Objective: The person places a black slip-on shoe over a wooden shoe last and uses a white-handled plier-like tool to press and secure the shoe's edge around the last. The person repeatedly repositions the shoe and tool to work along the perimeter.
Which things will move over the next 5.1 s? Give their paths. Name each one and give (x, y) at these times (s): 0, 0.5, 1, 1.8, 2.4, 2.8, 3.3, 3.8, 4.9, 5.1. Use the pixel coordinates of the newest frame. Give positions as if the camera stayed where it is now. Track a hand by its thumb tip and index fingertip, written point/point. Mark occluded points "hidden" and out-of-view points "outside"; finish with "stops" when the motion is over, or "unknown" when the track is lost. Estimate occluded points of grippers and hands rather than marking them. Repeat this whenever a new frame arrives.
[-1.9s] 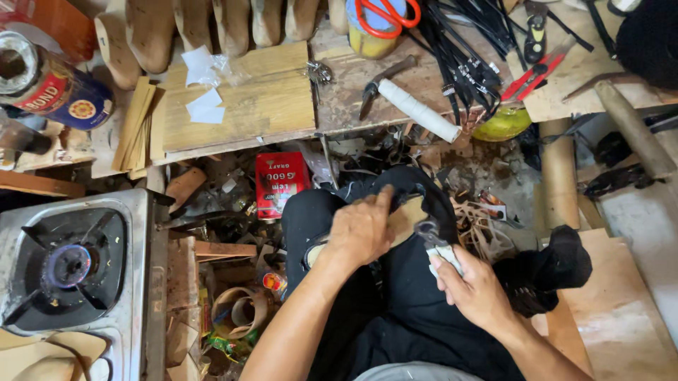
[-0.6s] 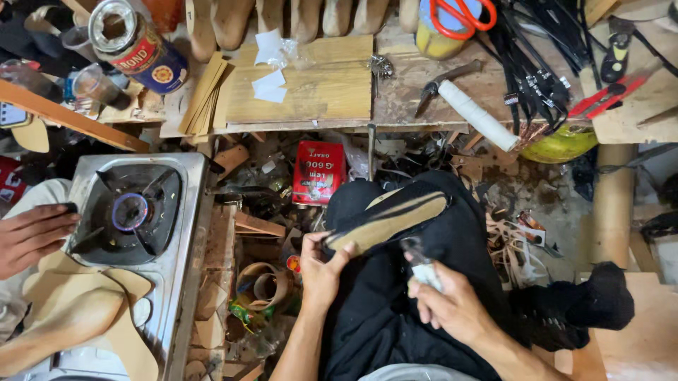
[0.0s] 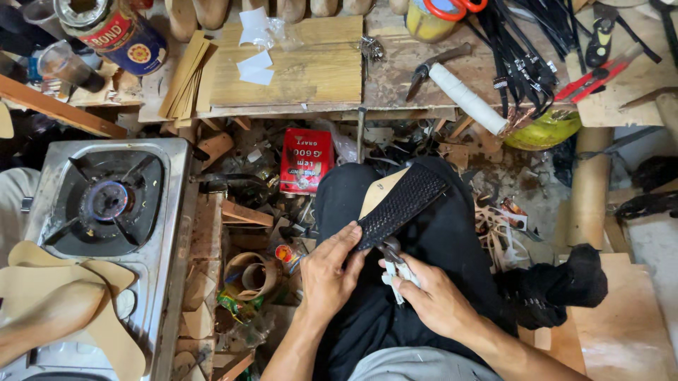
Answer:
black slip-on shoe on wooden last: (398, 205) (402, 209) (387, 201) (394, 191) (398, 191) (395, 192) (396, 190) (395, 196) stops
white-handled pliers: (396, 268) (408, 279) (384, 248) (383, 249) (397, 249) (400, 239) (400, 236) (389, 235) (389, 251) (388, 252)
left hand: (361, 252)/(358, 228) (364, 264)/(366, 243) (352, 237)/(343, 220) (358, 223)/(358, 205) (369, 232)/(363, 208) (362, 225)/(360, 205) (361, 222)/(358, 201) (355, 222)/(355, 196) stops
right hand: (399, 279)/(385, 261) (412, 291)/(400, 265) (379, 251)/(381, 241) (388, 255)/(395, 254) (399, 259)/(391, 256) (393, 242)/(390, 228) (402, 240)/(406, 238) (387, 246)/(397, 242) (383, 254)/(400, 256) (382, 255)/(399, 256)

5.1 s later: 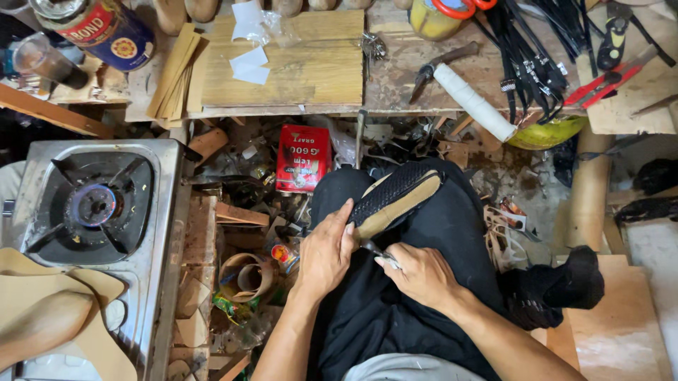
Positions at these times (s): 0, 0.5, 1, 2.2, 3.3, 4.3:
black slip-on shoe on wooden last: (392, 202) (390, 201) (388, 200) (391, 200) (388, 202) (402, 248)
white-handled pliers: (387, 257) (384, 257) (382, 257) (382, 260) (413, 248) (484, 241)
left hand: (348, 229)/(350, 201) (348, 227)/(347, 201) (345, 226)/(345, 202) (346, 226)/(345, 204) (347, 229)/(347, 205) (348, 263)/(351, 237)
right hand: (381, 260)/(398, 262) (379, 261)/(396, 262) (379, 261)/(395, 261) (380, 265)/(391, 261) (397, 250)/(397, 245) (485, 218)/(466, 228)

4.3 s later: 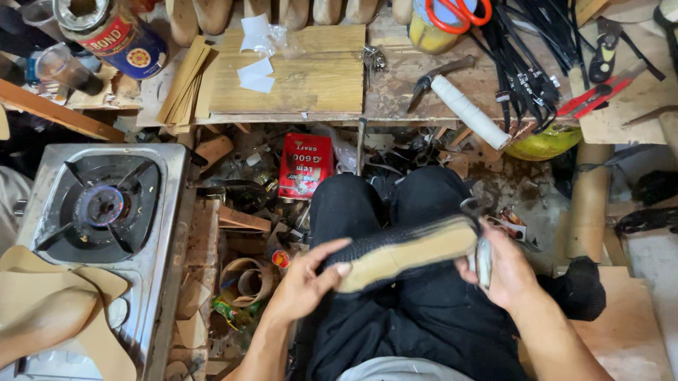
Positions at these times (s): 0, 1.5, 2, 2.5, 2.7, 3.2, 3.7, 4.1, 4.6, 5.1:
black slip-on shoe on wooden last: (400, 254) (383, 272) (430, 279) (425, 282) (427, 282) (436, 289) (434, 286) (437, 293) (437, 289) (427, 284)
white-handled pliers: (481, 249) (464, 256) (465, 253) (462, 265) (463, 271) (478, 265) (485, 269) (484, 261) (490, 264) (468, 264)
left hand: (346, 268)/(350, 242) (386, 253)/(373, 232) (445, 252)/(430, 215) (436, 260)/(434, 211) (435, 247)/(429, 206) (451, 264)/(436, 211) (448, 249)/(436, 209) (461, 261)/(447, 213) (456, 245)/(444, 208) (443, 231)/(445, 202)
right hand: (482, 226)/(464, 236) (452, 268)/(437, 248) (492, 266)/(452, 230) (485, 281)/(456, 237) (476, 286)/(457, 244) (516, 287)/(475, 241) (478, 279)/(475, 244) (513, 286)/(484, 238) (483, 276)/(475, 251) (469, 277)/(468, 230)

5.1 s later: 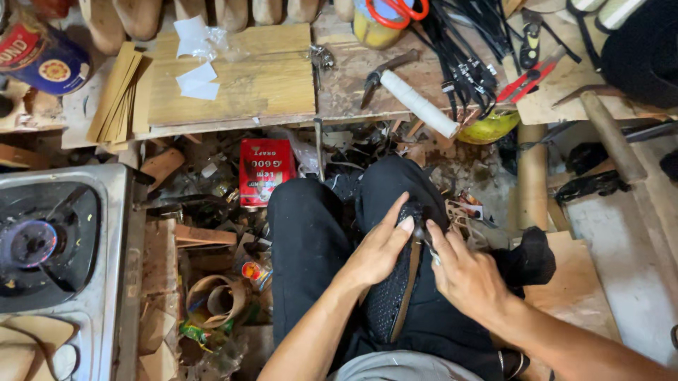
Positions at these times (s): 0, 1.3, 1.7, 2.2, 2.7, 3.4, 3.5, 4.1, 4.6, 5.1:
black slip-on shoe on wooden last: (397, 275) (409, 285) (402, 285) (409, 289) (407, 287) (396, 288) (392, 288) (411, 291) (405, 288) (399, 282)
white-handled pliers: (432, 250) (450, 251) (430, 258) (452, 254) (446, 260) (414, 281) (407, 282) (444, 294) (446, 278) (435, 266)
left hand: (406, 221)/(405, 193) (423, 236)/(413, 199) (413, 225)/(411, 206) (420, 233)/(415, 207) (417, 231)/(413, 206) (388, 249)/(391, 219) (376, 253)/(383, 223) (412, 245)/(418, 225) (412, 233)/(416, 215) (401, 224)/(404, 207)
right hand: (435, 262)/(429, 218) (461, 266)/(451, 224) (430, 268)/(433, 231) (456, 271)/(442, 232) (444, 268)/(437, 235) (422, 292)/(416, 245) (413, 294)/(408, 251) (471, 313)/(437, 269) (467, 296)/(431, 254) (459, 282)/(424, 243)

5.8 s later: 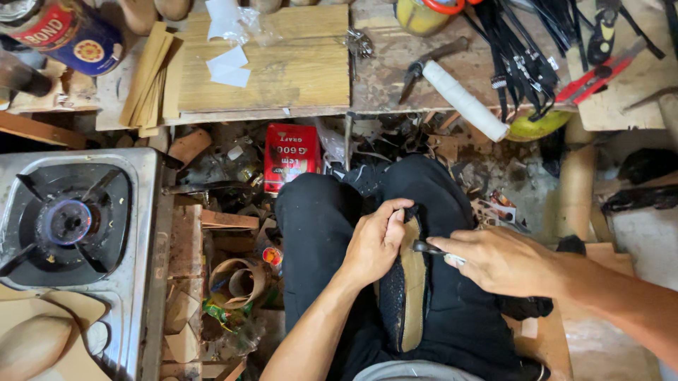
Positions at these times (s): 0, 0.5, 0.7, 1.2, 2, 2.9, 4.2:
black slip-on shoe on wooden last: (406, 280) (399, 274) (403, 272) (406, 271) (403, 266) (400, 269) (398, 268)
white-handled pliers: (447, 255) (432, 152) (406, 51) (353, 81) (338, 78) stops
hammer with white-wrapped handle: (454, 94) (454, 94) (454, 94) (454, 94) (476, 77) (512, 245) (460, 109)
left hand: (401, 215)/(408, 205) (386, 202)/(395, 195) (396, 202)/(403, 191) (400, 202)/(407, 191) (365, 181)/(409, 188) (351, 180)/(410, 192) (358, 173)/(404, 176)
right hand: (456, 266)/(426, 242) (430, 168)/(423, 145) (415, 68)/(413, 55) (348, 91)/(339, 54) (476, 98)/(488, 74) (452, 259)/(444, 244) (455, 131)/(461, 90)

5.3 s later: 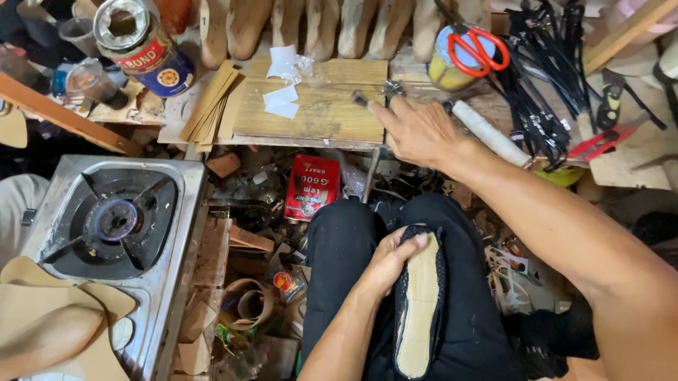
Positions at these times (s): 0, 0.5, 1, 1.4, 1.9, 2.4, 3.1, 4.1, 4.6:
black slip-on shoe on wooden last: (420, 303) (414, 303) (453, 306) (449, 314) (417, 263) (380, 266) (385, 288) (410, 294) (397, 283)
white-handled pliers: (377, 110) (473, 283) (509, 317) (501, 316) (453, 260) (401, 275) (410, 270) (448, 303) (414, 297)
left hand: (425, 235)/(431, 226) (418, 277)/(409, 244) (461, 316)/(448, 271) (458, 322)/(446, 275) (424, 268)/(406, 224) (370, 253)/(379, 236) (385, 288)/(386, 264) (413, 304)/(404, 259) (388, 275)/(390, 252)
right hand: (390, 127)/(372, 96) (482, 301)/(486, 304) (522, 344)/(513, 341) (508, 335)/(483, 298) (470, 282)/(446, 235) (413, 287)/(400, 247) (403, 275)/(393, 246) (469, 322)/(430, 279) (417, 306)/(410, 267)

